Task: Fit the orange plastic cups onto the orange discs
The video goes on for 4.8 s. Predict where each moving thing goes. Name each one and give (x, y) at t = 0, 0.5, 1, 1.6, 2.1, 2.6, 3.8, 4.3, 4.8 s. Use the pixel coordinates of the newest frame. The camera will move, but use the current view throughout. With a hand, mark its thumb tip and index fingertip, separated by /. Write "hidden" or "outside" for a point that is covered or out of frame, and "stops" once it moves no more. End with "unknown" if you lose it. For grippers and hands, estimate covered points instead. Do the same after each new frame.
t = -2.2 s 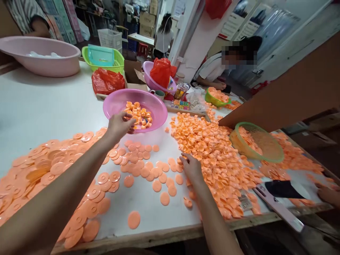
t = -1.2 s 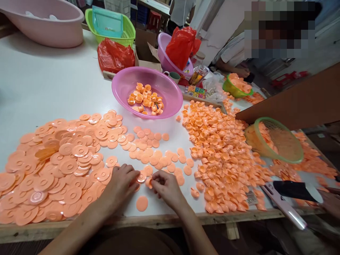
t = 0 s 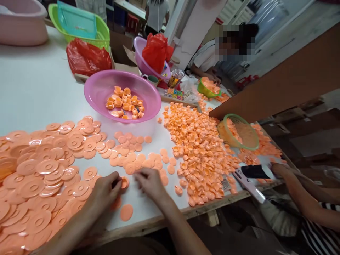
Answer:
orange plastic cup: hidden (172, 166) (131, 186) (127, 183) (127, 189) (130, 188) hidden hidden hidden
small orange disc: hidden (115, 200) (129, 187) (125, 183) (126, 186) (130, 184) hidden hidden hidden
orange plastic cup: hidden hidden hidden hidden hidden hidden (143, 180) (128, 177) (126, 177)
left hand: (121, 178)/(117, 186) (115, 181)/(120, 177) (128, 185)/(130, 190) (128, 185)/(125, 193) (129, 190)/(130, 186) (129, 188)/(133, 184) (125, 184)/(128, 184) (125, 181)/(129, 179) (123, 178)/(121, 183)
right hand: (139, 171)/(136, 174) (170, 156)/(170, 161) (136, 184)/(136, 187) (132, 185)/(131, 190) (132, 191)/(130, 192) (135, 192)/(130, 186) (144, 178)/(144, 180) (132, 178)/(131, 182) (130, 177)/(127, 181)

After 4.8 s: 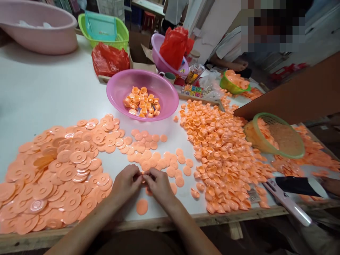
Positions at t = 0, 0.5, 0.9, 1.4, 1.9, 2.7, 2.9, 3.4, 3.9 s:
orange plastic cup: (200, 187) (200, 187) (181, 177) (177, 180) (155, 176) (155, 172) (155, 170) (152, 119) hidden
small orange disc: hidden hidden (154, 180) (154, 180) (153, 176) (151, 168) (156, 164) (155, 122) hidden
orange plastic cup: hidden hidden hidden hidden hidden hidden hidden (192, 171) (178, 175)
left hand: (140, 174)/(138, 179) (117, 144)/(116, 143) (130, 171)/(137, 164) (142, 183)/(142, 183) (149, 178)/(149, 180) (152, 174)/(151, 179) (152, 173)/(148, 179) (151, 121)/(150, 122) (109, 187)/(110, 189)
right hand: (146, 174)/(144, 178) (204, 193)/(202, 188) (181, 178)/(178, 175) (176, 179)/(175, 180) (159, 177)/(160, 179) (157, 175)/(158, 180) (155, 173)/(156, 179) (198, 168)/(195, 164) (178, 175)/(178, 175)

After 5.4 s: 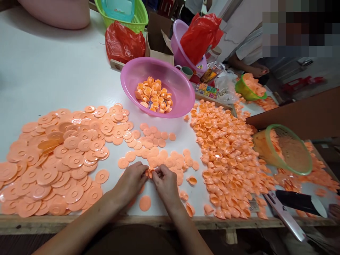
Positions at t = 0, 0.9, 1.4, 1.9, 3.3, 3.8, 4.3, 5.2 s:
small orange disc: (148, 174) (154, 169) hidden hidden hidden hidden hidden hidden
orange plastic cup: hidden hidden (190, 167) (168, 174) (146, 169) (148, 178) (154, 184) hidden
small orange disc: hidden hidden hidden (141, 168) (144, 170) (148, 174) (154, 181) hidden
left hand: (146, 173)/(147, 177) (151, 166)/(150, 166) (139, 176)/(141, 177) (139, 162)/(143, 163) (143, 166)/(144, 168) (149, 179)/(149, 168) (152, 187)/(157, 182) (122, 158)/(128, 142)
right hand: (154, 172)/(154, 177) (194, 177)/(190, 173) (187, 163)/(186, 162) (167, 171)/(166, 174) (148, 173)/(144, 175) (153, 177)/(149, 173) (155, 184)/(154, 180) (191, 186)/(189, 179)

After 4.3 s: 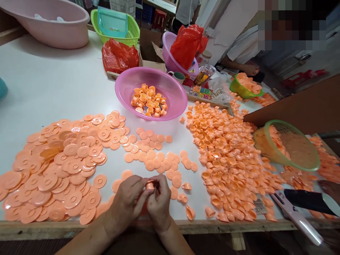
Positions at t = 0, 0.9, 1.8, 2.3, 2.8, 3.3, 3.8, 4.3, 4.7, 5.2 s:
orange plastic cup: (186, 186) (187, 187) (145, 176) (143, 190) (142, 186) (142, 184) hidden hidden hidden hidden
orange plastic cup: (182, 199) (182, 199) (182, 199) (182, 199) (182, 199) (182, 199) (187, 195) (155, 190) (139, 189) (139, 188)
left hand: (148, 189)/(152, 184) (117, 161)/(123, 146) (130, 180)/(137, 171) (136, 191)/(136, 195) (140, 188)/(136, 195) (142, 180)/(137, 188) (132, 157)/(133, 156) (133, 191)/(137, 187) (134, 190)/(136, 191) (137, 187)/(141, 193)
right hand: (151, 186)/(150, 183) (190, 188)/(188, 181) (150, 178)/(143, 175) (146, 188)/(146, 192) (145, 189)/(145, 192) (155, 189)/(151, 189) (185, 195)/(183, 188) (155, 190)/(150, 185) (141, 189)/(142, 195) (141, 188)/(143, 196)

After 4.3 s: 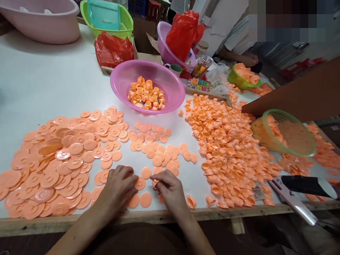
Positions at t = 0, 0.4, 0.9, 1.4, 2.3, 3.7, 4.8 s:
orange plastic cup: (156, 182) (140, 182) (139, 181) (137, 181) hidden hidden hidden
orange plastic cup: (191, 202) (191, 202) (191, 202) (191, 202) (191, 196) (138, 175) (149, 189)
small orange disc: hidden hidden hidden hidden hidden (135, 175) (149, 184)
left hand: (134, 184)/(138, 180) (135, 183)/(137, 184) (138, 180)/(142, 185) (138, 185)/(137, 177) (135, 142)/(137, 138) (137, 176)/(139, 169) (146, 194)/(148, 182)
right hand: (156, 181)/(151, 177) (142, 181)/(143, 187) (142, 180)/(144, 188) (142, 184)/(141, 190) (186, 195)/(185, 193) (143, 173)/(142, 177) (153, 187)/(150, 180)

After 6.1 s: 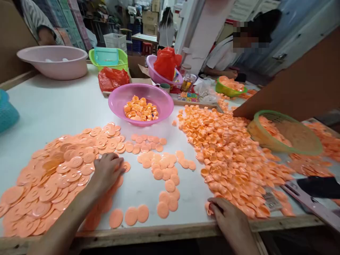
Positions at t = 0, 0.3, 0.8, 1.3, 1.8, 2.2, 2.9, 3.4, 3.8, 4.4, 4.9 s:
orange plastic cup: (210, 208) (155, 190) (140, 186) (139, 183) hidden hidden hidden hidden hidden hidden hidden
small orange disc: (125, 166) (139, 186) (136, 186) (138, 182) hidden hidden hidden hidden hidden hidden hidden
orange plastic cup: hidden hidden hidden hidden (207, 177) (176, 177) (139, 183) (140, 175) (143, 183) (136, 185) (136, 179)
small orange disc: hidden hidden hidden hidden hidden hidden (122, 175) (122, 175) (122, 175) (117, 181) (124, 169)
left hand: (122, 165)/(124, 164) (135, 183)/(138, 184) (136, 188)/(142, 186) (139, 186)/(136, 195) (126, 119)/(128, 119) (145, 162)/(150, 153) (127, 189)/(121, 166) (136, 205)/(134, 181) (135, 198)/(133, 180) (129, 184)/(135, 182) (136, 180)/(134, 189)
right hand: (212, 203)/(208, 202) (159, 186)/(158, 188) (144, 185)/(144, 188) (142, 185)/(140, 188) (208, 172)/(205, 171) (181, 172)/(178, 172) (143, 182)/(139, 181) (141, 174)/(141, 176) (144, 179)/(144, 182) (139, 182)/(139, 185) (139, 181)/(140, 185)

